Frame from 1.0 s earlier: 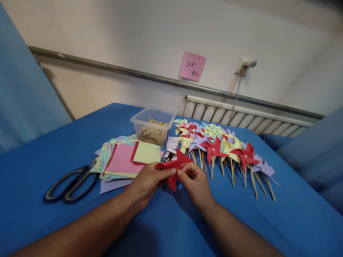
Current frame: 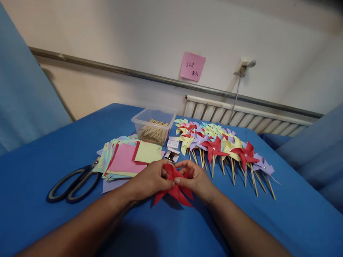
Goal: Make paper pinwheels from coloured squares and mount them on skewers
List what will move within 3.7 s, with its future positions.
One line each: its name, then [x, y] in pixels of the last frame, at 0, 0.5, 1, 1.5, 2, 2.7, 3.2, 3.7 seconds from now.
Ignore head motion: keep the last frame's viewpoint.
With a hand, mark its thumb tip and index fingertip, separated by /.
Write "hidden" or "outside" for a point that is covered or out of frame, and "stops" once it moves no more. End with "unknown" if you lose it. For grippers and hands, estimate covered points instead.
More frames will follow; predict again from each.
red paper pinwheel: [174, 183] [183, 162] [186, 158] [171, 156] [176, 160] stops
left hand: [176, 184]/[176, 173] [182, 165]/[180, 159] [187, 159]/[186, 159] [170, 154]/[172, 155] [178, 162]/[178, 160] stops
right hand: [175, 180]/[176, 168] [185, 160]/[191, 156] [191, 157]/[192, 152] [177, 173]/[175, 164] [179, 167]/[181, 172] [179, 167]/[183, 173] [179, 168]/[182, 174] [179, 167]/[181, 171]

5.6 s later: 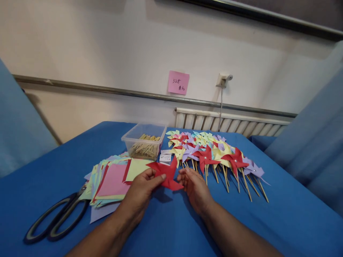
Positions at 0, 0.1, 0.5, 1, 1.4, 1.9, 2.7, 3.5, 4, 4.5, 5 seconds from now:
red paper pinwheel: [167, 175] [162, 169] [148, 161] [148, 163] [150, 165] [152, 166] [157, 167] [161, 169] [162, 169] stops
left hand: [168, 175]/[162, 177] [163, 170]/[157, 173] [149, 162]/[144, 161] [150, 164]/[146, 164] [150, 164]/[148, 165] [152, 166]/[150, 168] [157, 168]/[152, 173] [161, 170]/[154, 175] [162, 171]/[155, 177] stops
right hand: [186, 168]/[181, 173] [185, 168]/[182, 172] [170, 182]/[167, 181] [162, 172]/[160, 172] [162, 172]/[162, 172] unknown

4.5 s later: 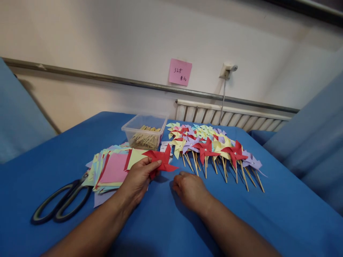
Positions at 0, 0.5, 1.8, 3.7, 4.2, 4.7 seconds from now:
red paper pinwheel: [163, 161] [163, 161] [164, 162] [172, 170] stops
left hand: [163, 161]/[155, 167] [164, 162]/[156, 167] [165, 164]/[157, 169] [171, 170]/[167, 172] [173, 172]/[166, 174] [172, 173]/[167, 176]
right hand: [177, 185]/[176, 188] [182, 187]/[178, 187] [182, 177]/[181, 180] [177, 172]/[177, 174] [176, 173]/[176, 177] [176, 173]/[175, 177]

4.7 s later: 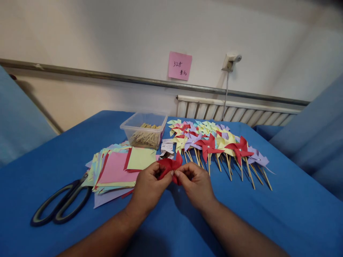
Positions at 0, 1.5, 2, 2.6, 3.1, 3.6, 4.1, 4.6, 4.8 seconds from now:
red paper pinwheel: [172, 168] [175, 173] [175, 172] [175, 173] [176, 176] [176, 178] [176, 177] stops
left hand: [173, 172]/[168, 176] [175, 174]/[170, 175] [174, 173]/[169, 176] [174, 174]/[171, 178] [174, 178]/[173, 178] [172, 181]/[174, 179] [174, 179]/[175, 180] [177, 175]/[174, 175] [177, 174]/[172, 176]
right hand: [177, 172]/[177, 176] [174, 174]/[176, 170] [174, 176]/[175, 169] [175, 177]/[174, 170] [174, 178]/[180, 175] [174, 178]/[180, 178] [175, 178]/[181, 176] [176, 174]/[181, 172] [175, 175]/[179, 173]

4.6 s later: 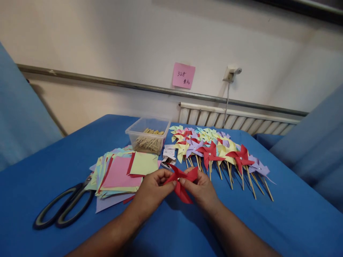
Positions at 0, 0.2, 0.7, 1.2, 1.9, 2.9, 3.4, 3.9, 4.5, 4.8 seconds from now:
red paper pinwheel: [180, 179] [180, 181] [178, 177] [182, 177] [172, 177] [173, 188] [172, 192] [174, 192] [171, 180] [170, 171]
wooden skewer: hidden hidden hidden hidden hidden hidden hidden hidden [178, 159] [179, 181]
left hand: [180, 181]/[177, 181] [180, 180]/[175, 182] [179, 177]/[175, 179] [179, 179]/[176, 174] [174, 177]/[172, 181] [175, 188]/[171, 187] [178, 196]/[179, 190] [175, 194]/[175, 190] [172, 178]/[171, 177] [172, 174]/[169, 176]
right hand: [180, 180]/[184, 178] [179, 180]/[182, 179] [178, 181]/[177, 175] [183, 178]/[183, 181] [179, 181]/[173, 181] [160, 126]/[157, 125] unknown

